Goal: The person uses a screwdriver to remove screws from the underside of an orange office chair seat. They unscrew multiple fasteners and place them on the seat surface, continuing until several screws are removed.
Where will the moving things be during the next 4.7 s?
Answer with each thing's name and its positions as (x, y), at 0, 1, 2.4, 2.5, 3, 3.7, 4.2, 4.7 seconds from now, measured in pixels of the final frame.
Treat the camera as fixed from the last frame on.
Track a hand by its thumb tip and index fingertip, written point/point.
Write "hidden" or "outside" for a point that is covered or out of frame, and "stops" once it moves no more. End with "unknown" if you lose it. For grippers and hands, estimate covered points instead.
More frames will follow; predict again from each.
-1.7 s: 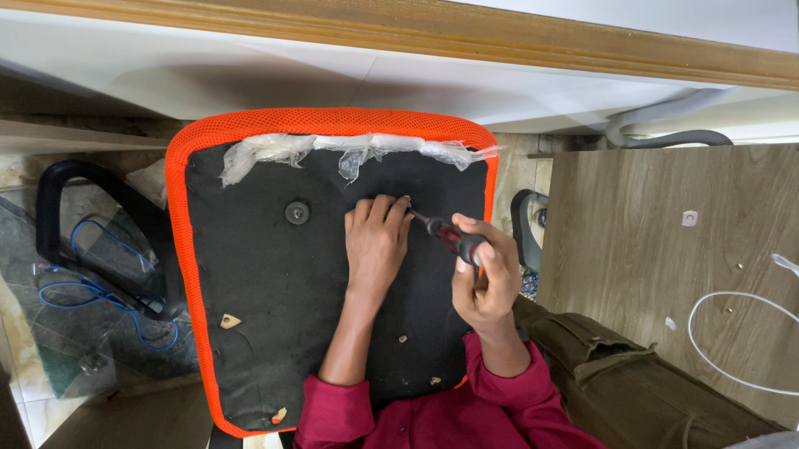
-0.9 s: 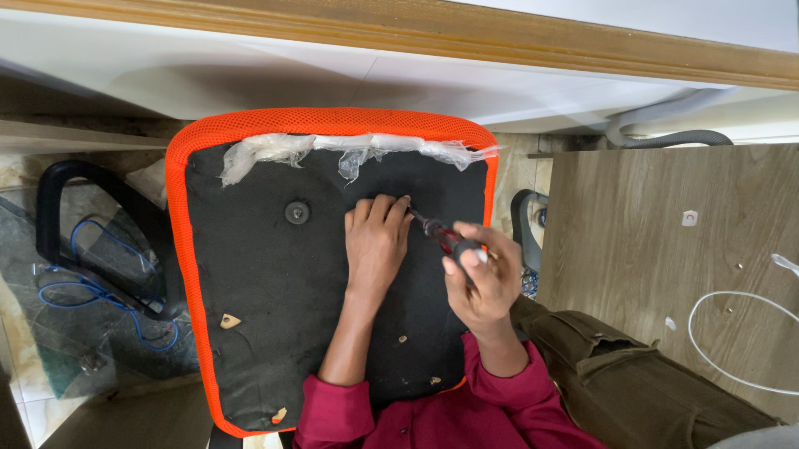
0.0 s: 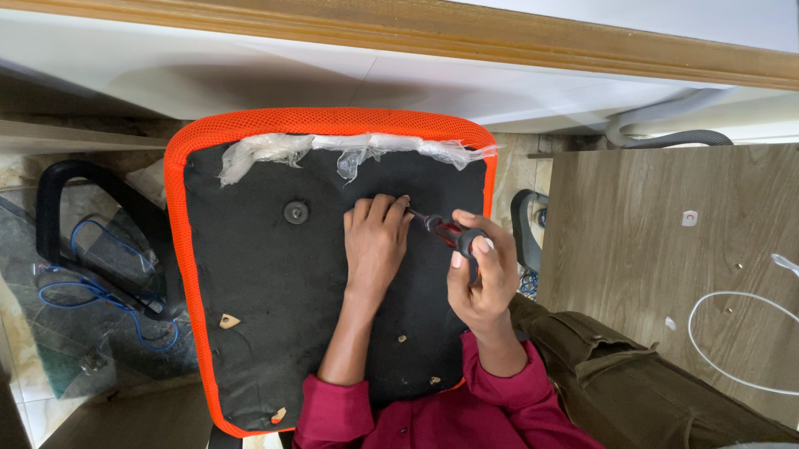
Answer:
right hand: (453, 246)/(479, 234) (425, 256)/(464, 242) (461, 256)/(487, 241) (440, 262)/(473, 251) (429, 264)/(477, 254) (448, 252)/(478, 246) (445, 255)/(482, 241) (458, 255)/(478, 244)

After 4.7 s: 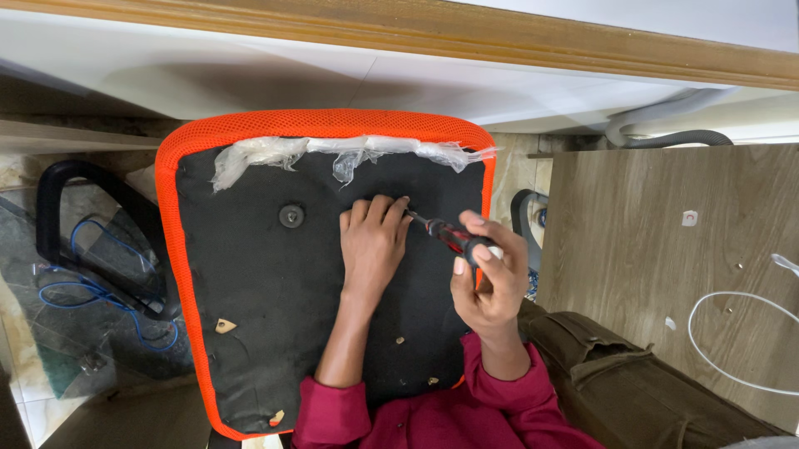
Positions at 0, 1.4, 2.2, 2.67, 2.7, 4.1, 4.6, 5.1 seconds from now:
right hand: (458, 255)/(478, 245) (430, 273)/(461, 256) (463, 254)/(484, 243) (441, 255)/(475, 246) (444, 250)/(477, 243) (439, 249)/(476, 249) (441, 256)/(480, 246) (476, 251)/(504, 236)

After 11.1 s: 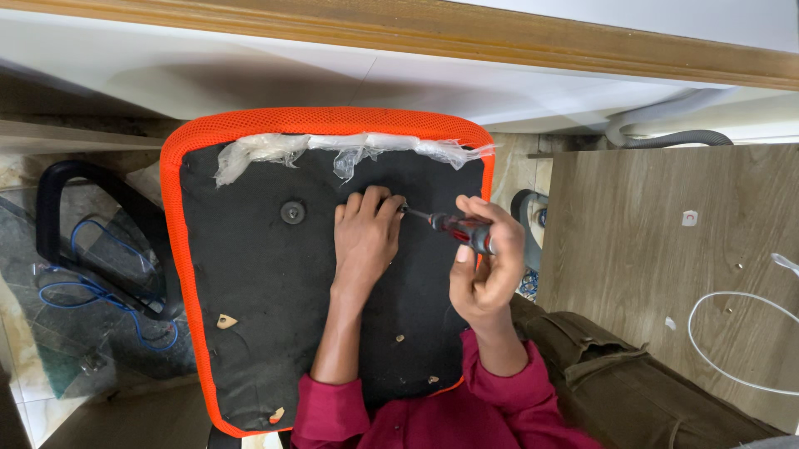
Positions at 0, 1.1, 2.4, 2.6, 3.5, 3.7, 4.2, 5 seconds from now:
red and black screwdriver: (457, 227) (449, 237) stops
right hand: (460, 239)/(483, 206) (436, 261)/(475, 248) (437, 259)/(462, 247) (449, 252)/(469, 241) (442, 255)/(454, 245) (430, 262)/(458, 247) (449, 258)/(474, 243) (440, 254)/(470, 251)

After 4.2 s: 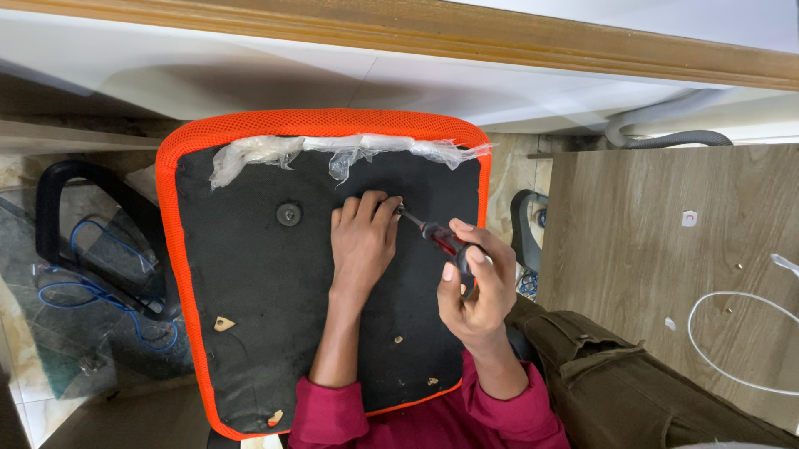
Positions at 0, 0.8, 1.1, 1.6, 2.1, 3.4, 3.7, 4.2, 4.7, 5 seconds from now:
red and black screwdriver: (444, 241) (444, 243) (438, 244) (455, 240) (451, 249) (410, 238) (435, 228) (482, 209) (486, 234) (488, 248)
orange chair seat with black underside: (322, 269) (322, 269) (322, 269) (322, 269) (322, 269) (322, 269) (322, 269) (322, 269) (330, 273) (336, 277)
small metal washer: hidden hidden hidden hidden (402, 212) (382, 219) (393, 242) (412, 280) stops
left hand: (397, 215)/(397, 195) (395, 215)/(397, 197) (396, 218)/(398, 197) (399, 215)/(396, 201) (401, 211)/(398, 203) (380, 212)/(379, 204) (403, 228)/(402, 219) (305, 204)/(302, 196) (295, 198)/(273, 179) (339, 195)/(324, 175)
right hand: (448, 260)/(473, 245) (439, 257)/(469, 253) (429, 257)/(467, 255) (465, 262)/(499, 249) (470, 201)/(469, 194) (400, 252)/(386, 231) (452, 217)/(459, 190) (455, 180)/(468, 161) (397, 159)/(428, 120) (439, 184)/(473, 156)

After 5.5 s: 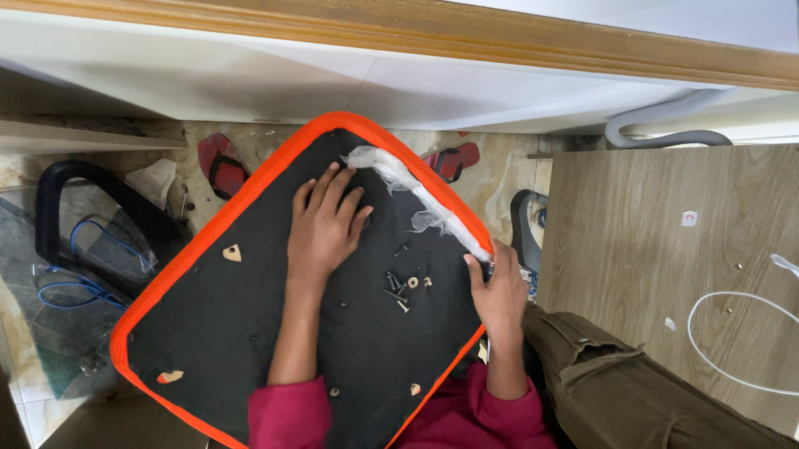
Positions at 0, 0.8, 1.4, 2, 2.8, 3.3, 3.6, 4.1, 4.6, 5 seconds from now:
red and black screwdriver: (491, 268) (492, 278) (460, 234) (421, 218) (404, 226) (406, 223) (409, 223) (390, 223) (381, 236) (389, 227)
orange chair seat with black underside: (315, 289) (308, 288) (313, 272) (315, 272) (309, 273) stops
left hand: (367, 209)/(358, 190) (377, 195)/(375, 176) (377, 225)/(362, 207) (374, 216)/(370, 203) (366, 215)/(367, 199) (368, 214)/(366, 201) (366, 221)/(360, 202) (361, 216)/(358, 206) (361, 220)/(361, 207) (366, 216)/(365, 205)
right hand: (465, 249)/(492, 230) (474, 259)/(494, 237) (466, 242)/(506, 234) (417, 217)/(446, 207) (395, 234)/(417, 229) (403, 231)/(427, 220) (405, 233)/(432, 221) (387, 242)/(400, 222) (367, 242)/(364, 231) (367, 238)/(376, 220)

